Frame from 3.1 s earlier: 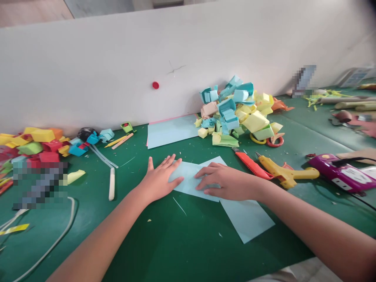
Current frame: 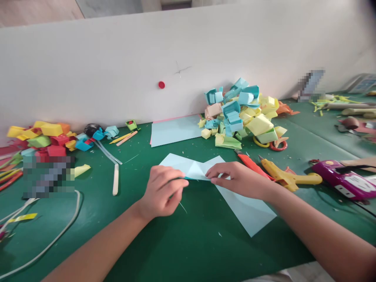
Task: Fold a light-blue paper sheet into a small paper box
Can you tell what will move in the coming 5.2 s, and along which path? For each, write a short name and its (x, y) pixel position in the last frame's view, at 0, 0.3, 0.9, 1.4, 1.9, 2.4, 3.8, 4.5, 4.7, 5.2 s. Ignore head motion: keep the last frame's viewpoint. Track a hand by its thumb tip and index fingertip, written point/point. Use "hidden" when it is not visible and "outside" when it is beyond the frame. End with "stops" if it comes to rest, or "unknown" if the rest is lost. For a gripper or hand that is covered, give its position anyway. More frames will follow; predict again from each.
light-blue square origami sheet: (189, 169) (194, 172) (196, 163) (192, 162) (196, 162) (197, 163) stops
left hand: (179, 185)/(187, 183) (188, 190)/(198, 182) (197, 209)/(202, 184) (195, 191)/(200, 184) (191, 183)/(190, 175) (190, 185)/(196, 181) (179, 196)/(190, 183) (174, 189)/(181, 178) (177, 194)/(186, 180) (178, 198)/(188, 186)
right hand: (213, 180)/(208, 181) (211, 171)/(208, 175) (230, 152)/(229, 150) (221, 184)/(200, 177) (204, 180)/(201, 177) (205, 181)/(199, 177) (206, 180)/(200, 176) (206, 178)/(199, 177) stops

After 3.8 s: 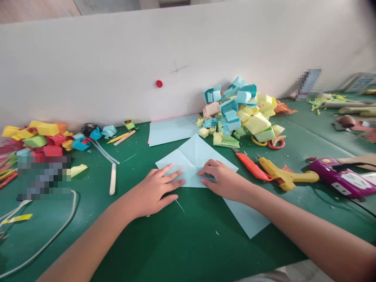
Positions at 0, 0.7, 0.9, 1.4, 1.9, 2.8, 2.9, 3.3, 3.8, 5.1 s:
light-blue square origami sheet: (196, 162) (194, 162) (195, 161) (195, 164) (194, 160) (194, 164) (194, 164) (194, 164) (193, 169) (190, 173)
left hand: (177, 195)/(187, 183) (171, 189)/(178, 178) (174, 193)/(183, 180) (175, 197)/(185, 185) (174, 195)/(184, 186) (173, 193)/(184, 186) (173, 193)/(184, 186) (173, 191)/(184, 185) (170, 186)/(170, 190) (180, 199)/(190, 188)
right hand: (203, 180)/(198, 176) (204, 177)/(196, 176) (203, 177)/(196, 176) (203, 177)/(197, 176) (203, 186)/(184, 185) (228, 183)/(211, 195) (230, 182)/(216, 194) (234, 179)/(226, 193) (227, 189)/(208, 173) (218, 201)/(202, 181)

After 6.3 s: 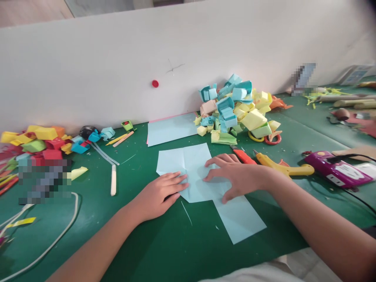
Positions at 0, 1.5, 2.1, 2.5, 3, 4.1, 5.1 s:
left hand: (178, 193)/(191, 186) (184, 206)/(197, 191) (183, 208)/(195, 184) (189, 233)/(203, 198) (189, 233)/(204, 200) (189, 234)/(204, 204) (189, 232)/(203, 204)
right hand: (222, 201)/(206, 183) (211, 195)/(217, 193) (199, 180)/(200, 176) (199, 178)/(199, 174) (199, 178)/(199, 173) (207, 195)/(214, 200) (221, 158)/(229, 168)

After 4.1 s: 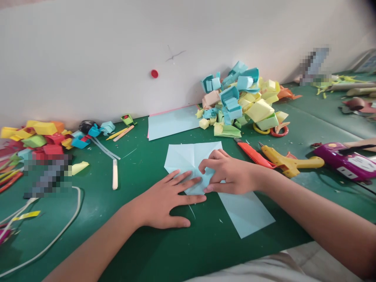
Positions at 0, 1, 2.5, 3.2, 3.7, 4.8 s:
left hand: (191, 228)/(206, 198) (191, 225)/(205, 198) (166, 181)/(178, 184) (190, 206)/(202, 194) (199, 216)/(209, 195) (205, 234)/(217, 199)
right hand: (209, 189)/(216, 194) (224, 151)/(232, 161) (211, 175)/(203, 174) (203, 172)/(193, 168) stops

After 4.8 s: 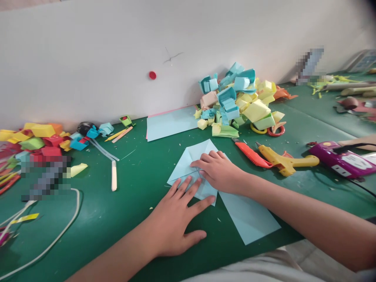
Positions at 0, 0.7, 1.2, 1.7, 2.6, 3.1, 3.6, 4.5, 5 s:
right hand: (203, 171)/(192, 166) (218, 185)/(198, 159) (210, 182)/(197, 155) (209, 182)/(201, 153) (211, 182)/(198, 157) (220, 172)/(205, 179) (219, 172)/(205, 177) (215, 186)/(209, 185) (218, 168)/(217, 172)

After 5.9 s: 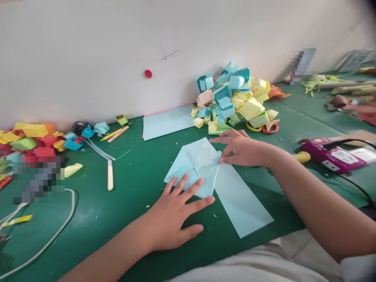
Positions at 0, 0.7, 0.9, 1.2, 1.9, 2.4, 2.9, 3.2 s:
light-blue rectangular paper strip: (238, 195) (237, 187) (240, 183) (241, 188) (241, 188) (241, 188) (241, 188) (237, 188)
right hand: (220, 161)/(222, 165) (222, 165)/(223, 169) (222, 164)/(223, 167) (218, 179)/(217, 183) (219, 172)/(219, 177) (218, 183)/(219, 187) (221, 161)/(222, 165) (221, 158)/(224, 163)

